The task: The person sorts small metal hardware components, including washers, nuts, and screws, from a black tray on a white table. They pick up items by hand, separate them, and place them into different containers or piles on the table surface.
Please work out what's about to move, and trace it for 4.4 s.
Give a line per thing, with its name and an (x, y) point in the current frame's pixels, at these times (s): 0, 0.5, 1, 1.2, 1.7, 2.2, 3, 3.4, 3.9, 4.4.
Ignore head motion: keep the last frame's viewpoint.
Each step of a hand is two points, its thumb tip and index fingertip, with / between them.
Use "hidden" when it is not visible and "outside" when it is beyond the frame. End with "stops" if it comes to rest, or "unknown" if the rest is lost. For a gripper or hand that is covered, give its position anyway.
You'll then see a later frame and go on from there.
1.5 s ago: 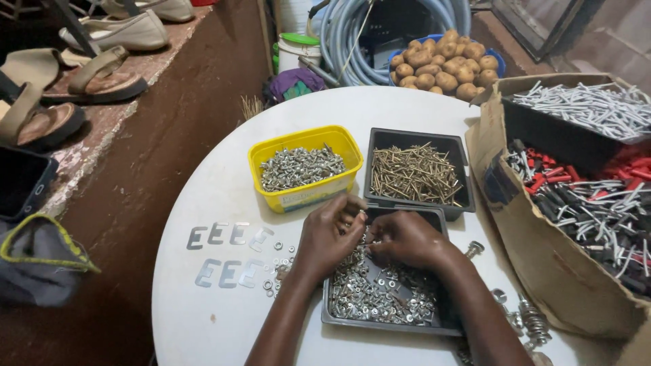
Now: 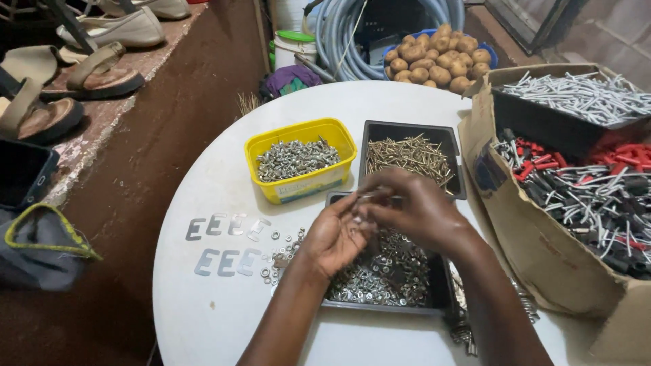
handful of small silver nuts and washers: (357, 220) (341, 218) (344, 218) (343, 219) (358, 220) (352, 211) (351, 212) (361, 222) (327, 208) (306, 208)
left hand: (357, 187)/(370, 194) (344, 187)/(358, 186) (349, 187)/(361, 187) (348, 186)/(362, 188) (354, 190)/(377, 192) (342, 186)/(368, 182) (341, 184)/(368, 182) (354, 191)/(380, 195) (328, 184)/(338, 181) (292, 179)/(311, 171)
right hand: (369, 221)/(360, 199) (382, 273)/(376, 261) (405, 242)/(410, 238) (387, 261)/(393, 254) (385, 211)/(384, 207) (379, 264)/(380, 259) (372, 276)/(368, 264) (389, 229)/(387, 223) (379, 270)/(378, 264) (375, 278)/(375, 271)

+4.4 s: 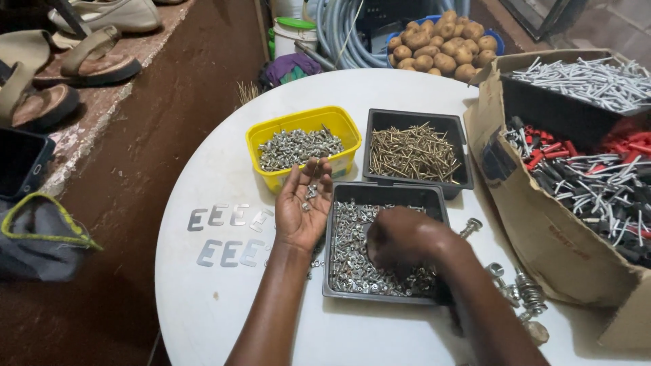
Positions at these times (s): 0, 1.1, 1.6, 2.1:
right hand: (380, 267)/(379, 260) (383, 215)/(384, 217) (387, 280)/(382, 268) (379, 215)/(378, 220)

